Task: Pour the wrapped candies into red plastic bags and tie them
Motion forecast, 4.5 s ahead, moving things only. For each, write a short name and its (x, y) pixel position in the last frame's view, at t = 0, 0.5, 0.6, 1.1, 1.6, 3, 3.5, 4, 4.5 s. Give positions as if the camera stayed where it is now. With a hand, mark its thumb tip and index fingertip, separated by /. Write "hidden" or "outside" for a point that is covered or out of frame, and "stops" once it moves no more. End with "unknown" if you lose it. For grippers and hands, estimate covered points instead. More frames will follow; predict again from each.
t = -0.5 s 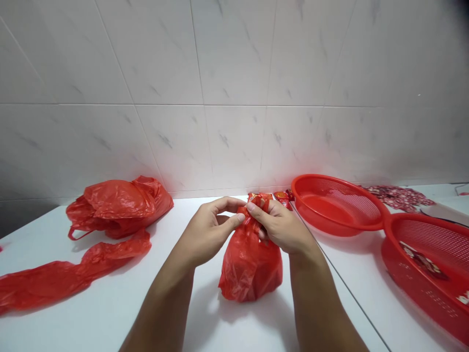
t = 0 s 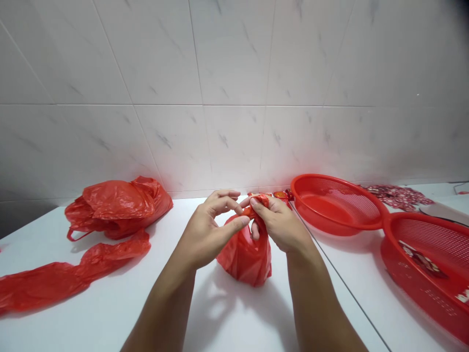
red plastic bag: (247, 256) (252, 265) (249, 271) (245, 259) (236, 250) (268, 280) hidden hidden hidden
red plastic bag: (116, 254) (116, 254) (116, 254) (116, 254) (116, 254) (116, 254) (116, 254) (116, 254) (208, 248)
red plastic bag: (41, 286) (41, 286) (41, 286) (41, 286) (41, 286) (41, 286) (41, 286) (41, 286) (141, 260)
left hand: (250, 218)/(243, 221) (260, 232)/(256, 214) (257, 228)/(255, 214) (248, 212)/(255, 218) (204, 224)/(200, 230) (263, 265)/(263, 283) unknown
right hand: (247, 197)/(239, 207) (250, 228)/(250, 224) (253, 224)/(248, 217) (245, 213)/(237, 207) (262, 217)/(276, 236) (247, 223)/(273, 243) (256, 225)/(263, 228) (259, 231)/(258, 221) (240, 239)/(240, 220)

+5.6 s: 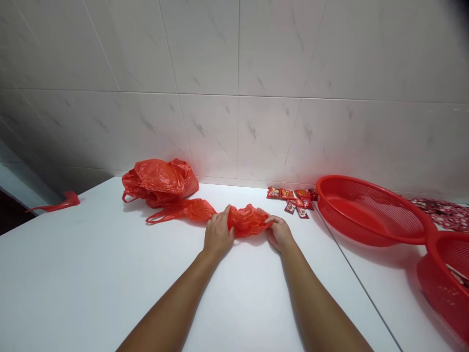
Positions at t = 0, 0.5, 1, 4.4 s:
red plastic bag: (248, 221) (247, 234) (246, 229) (259, 238)
left hand: (230, 226)/(229, 207) (228, 230)/(234, 234) (226, 219)/(231, 228) (243, 246)/(243, 224)
right hand: (264, 225)/(267, 223) (255, 219)/(260, 203) (264, 215)/(264, 221) (262, 238)/(266, 229)

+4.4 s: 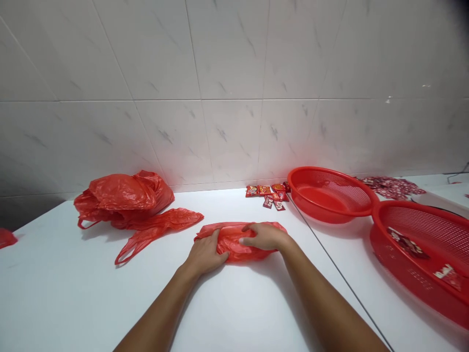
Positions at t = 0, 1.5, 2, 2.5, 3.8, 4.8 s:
red plastic bag: (238, 242) (249, 245) (245, 244) (249, 244) (255, 267) (245, 249)
red plastic colander basket: (427, 252) (427, 252) hidden hidden (246, 189) (323, 174)
bunch of wrapped candies: (410, 246) (410, 246) hidden hidden (238, 207) (240, 226)
left hand: (224, 252)/(223, 230) (229, 262)/(228, 230) (222, 243)/(225, 239) (230, 257)/(229, 235) (234, 269)/(239, 234) (229, 257)/(225, 227)

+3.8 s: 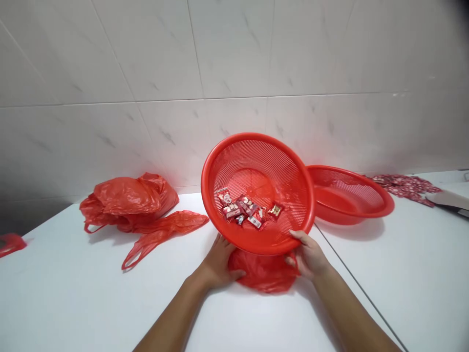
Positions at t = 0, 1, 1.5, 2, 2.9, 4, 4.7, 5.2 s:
red plastic bag: (264, 272) (253, 252) (254, 247) (255, 246) (246, 246) (248, 241) (248, 239) (266, 264)
red plastic colander basket: (257, 194) (343, 176) (391, 167) (451, 253) (425, 244) stops
bunch of wrapped candies: (245, 209) (247, 229) (248, 238) (248, 238) (248, 238) (249, 237) hidden hidden
left hand: (242, 274)/(246, 237) (236, 261)/(232, 230) (234, 262)/(233, 223) (233, 260)/(235, 225) (219, 232)/(211, 226) (199, 227)/(203, 222) (209, 177)/(202, 164) (261, 207)/(263, 208)

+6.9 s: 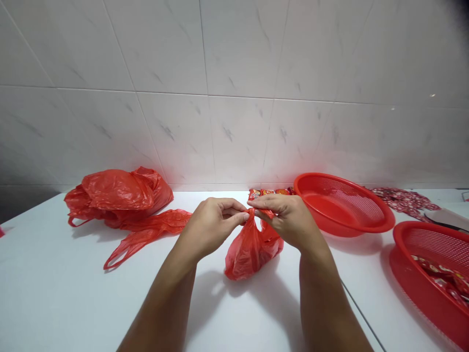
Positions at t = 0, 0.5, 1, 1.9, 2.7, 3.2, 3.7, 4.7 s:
red plastic bag: (251, 249) (244, 255) (259, 225) (237, 267) (269, 287) hidden hidden hidden
red plastic bag: (156, 227) (156, 227) (156, 227) (156, 227) (156, 227) (156, 227) (156, 227) (249, 234)
left hand: (248, 215)/(250, 219) (218, 223)/(216, 229) (219, 208)/(218, 215) (262, 205)/(265, 205) (255, 243)/(264, 242) unknown
right hand: (256, 211)/(245, 206) (271, 220)/(278, 230) (315, 186)/(316, 206) (266, 205)/(271, 226) (262, 210)/(271, 231) (288, 198)/(287, 198) (224, 236)/(230, 215) (272, 224)/(271, 226)

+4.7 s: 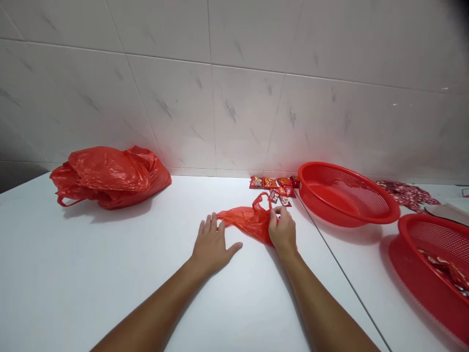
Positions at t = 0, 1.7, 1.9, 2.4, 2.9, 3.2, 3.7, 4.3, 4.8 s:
red plastic bag: (251, 220) (232, 209) (229, 215) (231, 218) (246, 228) (242, 234) (246, 241) (247, 239) (241, 241)
left hand: (240, 243)/(223, 223) (220, 227)/(217, 215) (228, 234)/(215, 212) (231, 240)/(222, 222) (242, 238)/(230, 248) (223, 243)/(226, 250) (223, 249)/(234, 240) (245, 249)/(248, 236) (244, 262)/(244, 233)
right hand: (274, 211)/(272, 213) (276, 218)/(272, 224) (276, 217)/(278, 221) (238, 241)/(233, 230) (255, 231)/(256, 237) (260, 254)/(253, 256) (249, 260)/(256, 225) (250, 262)/(251, 234) (252, 240)/(239, 245)

